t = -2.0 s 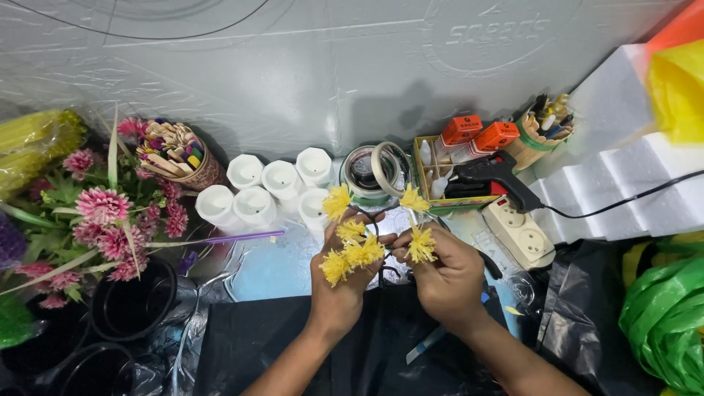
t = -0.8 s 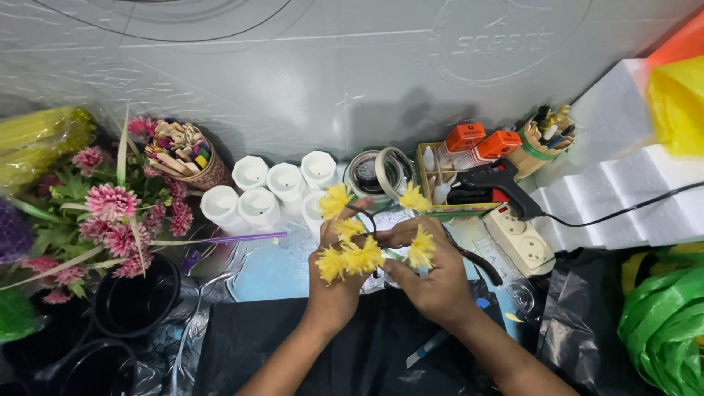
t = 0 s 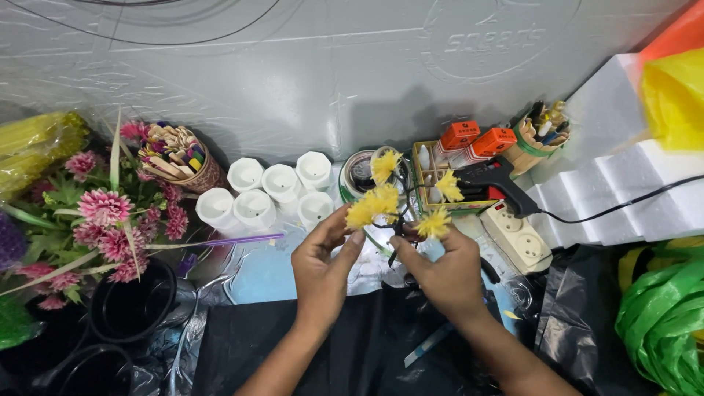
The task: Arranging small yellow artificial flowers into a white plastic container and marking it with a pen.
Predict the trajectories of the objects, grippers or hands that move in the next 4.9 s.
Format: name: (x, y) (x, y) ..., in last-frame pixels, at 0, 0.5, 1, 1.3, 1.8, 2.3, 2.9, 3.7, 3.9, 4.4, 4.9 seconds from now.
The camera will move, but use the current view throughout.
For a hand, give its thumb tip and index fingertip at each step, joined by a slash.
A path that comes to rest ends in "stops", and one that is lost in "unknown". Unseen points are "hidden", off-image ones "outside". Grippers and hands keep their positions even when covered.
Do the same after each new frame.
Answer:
yellow artificial flower sprig with black stems: (400, 205) (403, 203) (394, 210) (405, 204) (400, 221) (378, 225) (370, 214) (389, 221) (390, 224) (391, 226) (397, 221)
left hand: (360, 234)/(348, 207) (367, 234)/(357, 215) (381, 248)/(374, 239) (361, 243)/(363, 229) (390, 253)/(391, 237) (385, 250)/(382, 238) (377, 242)/(370, 234) (377, 246)/(377, 234) (379, 245)/(379, 238) (376, 244)/(377, 249) (357, 256)/(329, 217)
right hand: (397, 241)/(405, 231) (401, 234)/(404, 226) (399, 242)/(399, 229) (420, 227)/(414, 228) (422, 241)/(412, 242) (404, 232)/(379, 233) (395, 237)/(396, 221) (392, 244)/(394, 239) (390, 247)/(393, 245) (393, 249)/(390, 245) (395, 245)/(400, 241)

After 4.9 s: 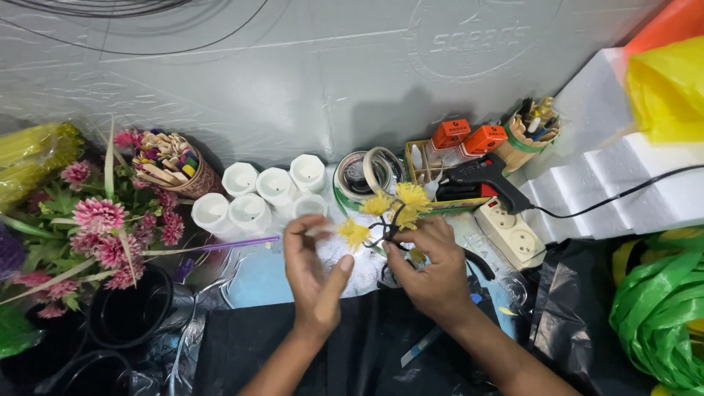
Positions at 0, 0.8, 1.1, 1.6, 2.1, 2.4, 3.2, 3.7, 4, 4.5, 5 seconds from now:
yellow artificial flower sprig with black stems: (388, 221) (371, 232) (370, 231) (387, 222) (363, 221) (358, 222) (390, 233) (393, 236) (396, 239) (398, 231) (400, 232)
left hand: (347, 257)/(319, 218) (357, 237)/(355, 232) (355, 238)/(351, 226) (378, 252)/(375, 238) (373, 250)/(374, 249) (361, 248)/(359, 241) (381, 255)/(377, 253) (381, 256)/(377, 251) (383, 259)/(380, 255) (380, 252)/(381, 248) (382, 254)/(383, 250)
right hand: (387, 245)/(392, 240) (370, 256)/(373, 247) (372, 254)/(376, 244) (390, 248)/(392, 239) (383, 247)/(376, 237) (391, 240)/(393, 225) (416, 235)/(400, 231) (415, 242)/(398, 239) (420, 251)/(399, 248) (430, 247)/(399, 236) (422, 243)/(397, 230)

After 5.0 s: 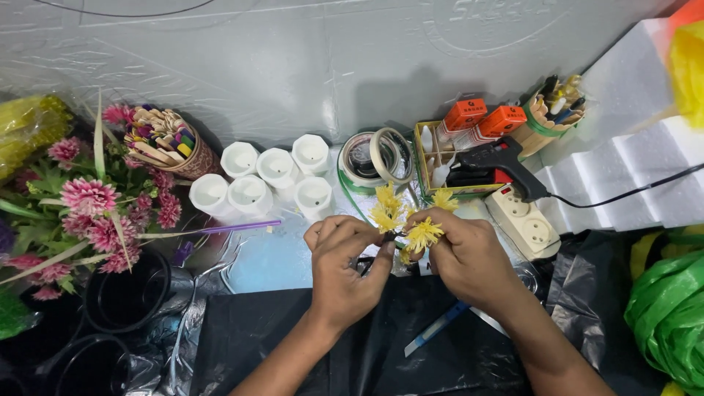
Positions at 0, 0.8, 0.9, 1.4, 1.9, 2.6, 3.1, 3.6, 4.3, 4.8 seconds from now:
yellow artificial flower sprig with black stems: (409, 221) (406, 226) (404, 226) (402, 226) (379, 220) (378, 215) (364, 212) (402, 204) (447, 198) (444, 207)
left hand: (390, 244)/(390, 240) (391, 245)/(384, 255) (390, 246)/(385, 255) (388, 248)/(383, 256) (379, 239)/(380, 238) (373, 238)/(379, 227) (364, 229)/(365, 216) (372, 238)/(367, 209) (394, 246)/(394, 235) (392, 250)/(394, 246)
right hand: (431, 234)/(406, 219) (437, 253)/(408, 231) (437, 253)/(405, 232) (431, 253)/(401, 241) (411, 248)/(409, 219) (451, 199)/(450, 181) (388, 259)/(394, 220) (393, 241)/(398, 228) (424, 223)/(420, 204) (420, 235)/(415, 198)

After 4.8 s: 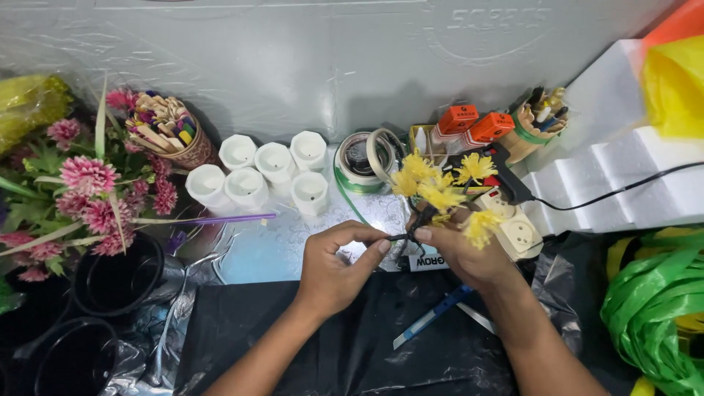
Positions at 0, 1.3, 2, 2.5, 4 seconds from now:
yellow artificial flower sprig with black stems: (438, 200) (387, 179) (378, 180) (372, 181) (367, 183)
left hand: (388, 240)/(389, 236) (363, 226)/(368, 219) (364, 226)/(370, 221) (366, 231)/(372, 223) (364, 230)/(375, 216)
right hand: (415, 226)/(410, 191) (417, 213)/(410, 201) (407, 222)/(399, 218) (399, 233)/(397, 230) (408, 225)/(408, 234)

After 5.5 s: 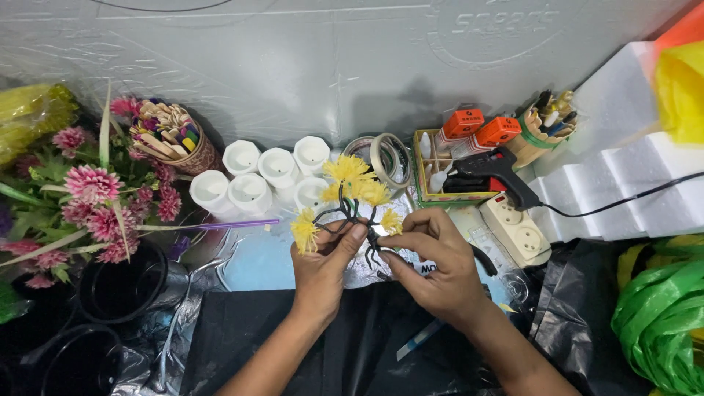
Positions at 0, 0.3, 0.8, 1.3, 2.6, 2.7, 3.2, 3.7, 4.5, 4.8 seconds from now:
yellow artificial flower sprig with black stems: (350, 207) (341, 207) (359, 204) (401, 219) (398, 199) (402, 213) (427, 229) (383, 186) (365, 174) (364, 175)
small white plastic pot: (312, 197) (312, 197) (312, 197) (312, 197) (312, 197) (312, 197) (309, 222) (344, 231) stops
left hand: (363, 230)/(360, 222) (356, 221)/(353, 216) (373, 231)/(362, 223) (398, 247)/(386, 231) (299, 217)/(290, 193) (301, 225)/(285, 198) (330, 235)/(297, 193) (361, 251)/(324, 180) (336, 219)/(333, 214) (339, 218)/(334, 219)
right hand: (382, 254)/(380, 239) (387, 243)/(385, 235) (399, 235)/(408, 219) (396, 238)/(405, 225) (382, 224)/(397, 221) (393, 240)/(416, 242) (406, 248)/(409, 227) (369, 212)/(380, 195) (356, 189)/(364, 178) (355, 191)/(362, 183)

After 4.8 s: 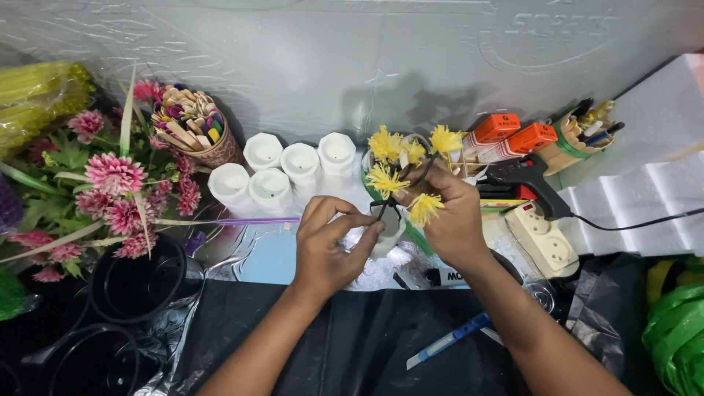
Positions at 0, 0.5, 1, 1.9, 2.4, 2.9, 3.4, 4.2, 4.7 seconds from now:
yellow artificial flower sprig with black stems: (408, 176) (394, 186) (397, 185) (402, 191) (400, 189) (403, 188) (385, 186) stops
left hand: (380, 221)/(376, 221) (377, 225)/(377, 220) (369, 223)/(369, 212) (379, 223)/(365, 210) (379, 229)/(373, 209) (384, 235)/(379, 214) (369, 219)/(371, 210) (374, 219)/(374, 217) (378, 219)/(377, 219)
right hand: (396, 193)/(403, 184) (387, 204)/(396, 192) (388, 204)/(395, 191) (391, 206)/(398, 191) (409, 208)/(412, 188) (389, 223)/(401, 217) (402, 211)/(398, 207) (405, 212)/(399, 204) (406, 210)/(403, 197)

